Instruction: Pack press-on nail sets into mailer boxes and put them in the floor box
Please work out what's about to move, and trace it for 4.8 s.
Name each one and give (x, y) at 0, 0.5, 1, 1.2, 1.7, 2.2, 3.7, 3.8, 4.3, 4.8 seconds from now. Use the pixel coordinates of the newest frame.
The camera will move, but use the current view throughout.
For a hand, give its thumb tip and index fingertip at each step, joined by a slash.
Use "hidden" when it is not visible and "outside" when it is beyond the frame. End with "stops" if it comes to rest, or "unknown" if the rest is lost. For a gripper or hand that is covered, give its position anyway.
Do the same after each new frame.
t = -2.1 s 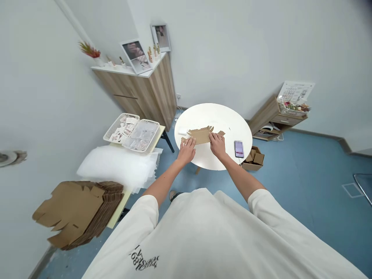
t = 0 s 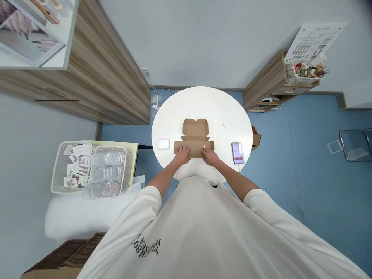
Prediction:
left hand: (190, 159)/(189, 151) (193, 154)/(194, 145) (194, 153)/(196, 142) (193, 153)/(196, 143) (193, 153)/(195, 147) (181, 154)/(184, 142) (187, 154)/(189, 152) (187, 154)/(188, 152) (189, 153)/(192, 143) (189, 153)/(192, 141)
right hand: (204, 158)/(201, 151) (206, 146)/(203, 144) (208, 131)/(205, 135) (211, 133)/(208, 134) (198, 152)/(200, 139) (199, 154)/(201, 138) (200, 154)/(201, 138) (200, 154)/(201, 138) (200, 153)/(200, 139) (211, 155)/(210, 142)

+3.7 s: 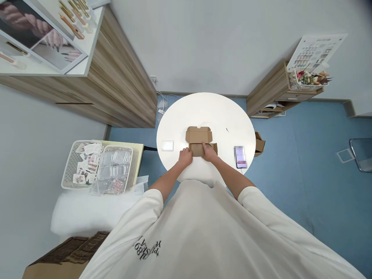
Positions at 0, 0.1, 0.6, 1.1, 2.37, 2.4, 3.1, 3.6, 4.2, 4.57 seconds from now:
left hand: (190, 156)/(192, 154) (190, 156)/(191, 154) (192, 156)/(195, 145) (192, 156)/(195, 144) (190, 155)/(195, 144) (190, 155)/(195, 144) (190, 155)/(194, 144) (188, 153)/(189, 144) (169, 147)/(163, 145) (168, 149)/(163, 146)
right hand: (202, 157)/(204, 141) (203, 156)/(204, 141) (203, 156)/(203, 142) (213, 158)/(213, 145) (206, 153)/(206, 151) (206, 154)/(206, 152) (205, 156)/(204, 146) stops

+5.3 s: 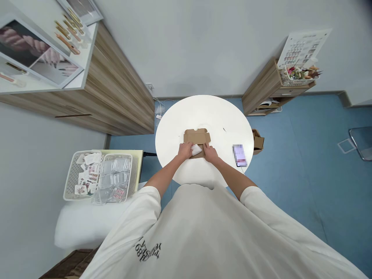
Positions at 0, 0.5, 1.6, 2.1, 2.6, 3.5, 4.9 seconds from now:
brown cardboard mailer box: (197, 141) (197, 142) (198, 142) (197, 143) (198, 148) (197, 150) (197, 144)
left hand: (191, 150)/(193, 147) (195, 152)/(199, 148) (191, 143)/(190, 139) (183, 136)/(186, 139) (186, 141)/(189, 146) (191, 161)/(189, 150) (186, 148)/(189, 142)
right hand: (205, 156)/(203, 145) (205, 156)/(203, 145) (205, 141)/(205, 137) (213, 135)/(207, 138) (211, 138)/(205, 143) (208, 157)/(206, 150) (207, 147)/(204, 140)

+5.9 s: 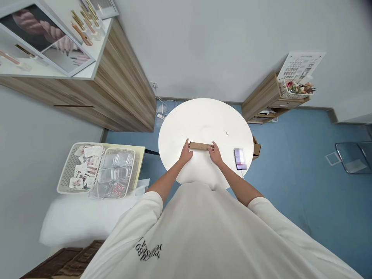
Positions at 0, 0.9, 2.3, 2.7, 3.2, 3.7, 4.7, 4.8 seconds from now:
brown cardboard mailer box: (200, 146) (201, 155) (254, 149) (253, 153) (253, 153) (253, 153) hidden hidden
right hand: (209, 147)/(213, 141) (206, 161)/(205, 159) (292, 167)/(292, 163) (283, 168)/(279, 165) (269, 167)/(265, 164) (242, 170)/(238, 167) (194, 172)/(191, 169) (189, 173)/(186, 170)

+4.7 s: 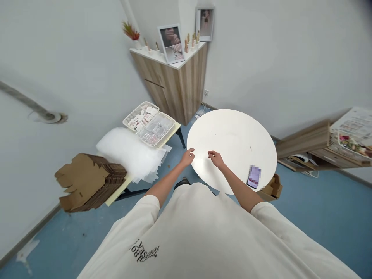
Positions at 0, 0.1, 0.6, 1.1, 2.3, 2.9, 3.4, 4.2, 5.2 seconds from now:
clear hinged plastic case: hidden hidden hidden (157, 122) (191, 132) (216, 154) stops
left hand: (194, 155)/(195, 150) (191, 155)/(191, 150) (169, 142)/(171, 136) (159, 133)/(159, 125) (190, 137)/(190, 133) (214, 160)/(214, 155) (213, 164)/(212, 162) (213, 161)/(214, 158) (214, 155)/(213, 154)
right hand: (209, 155)/(207, 153) (205, 153)/(203, 152) (182, 139)/(181, 138) (165, 127)/(166, 122) (192, 139)/(197, 134) (214, 162)/(218, 158) (222, 161)/(221, 155) (217, 167)/(220, 160) (222, 158)/(219, 159)

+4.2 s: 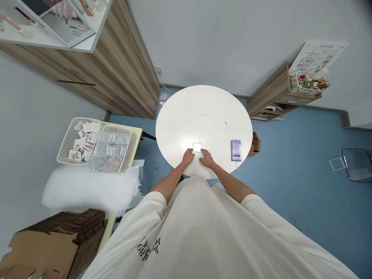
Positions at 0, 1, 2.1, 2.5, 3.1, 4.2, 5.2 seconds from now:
left hand: (194, 156)/(194, 151) (193, 148)/(192, 148) (193, 152)/(192, 147) (189, 158)/(189, 152) (191, 156)/(190, 151) (116, 162)/(118, 156) (85, 148)/(81, 141)
right hand: (201, 159)/(201, 150) (202, 149)/(199, 150) (202, 148)/(200, 150) (202, 155)/(201, 152) (201, 155)/(200, 150) (133, 155)/(129, 154) (111, 150)/(108, 150)

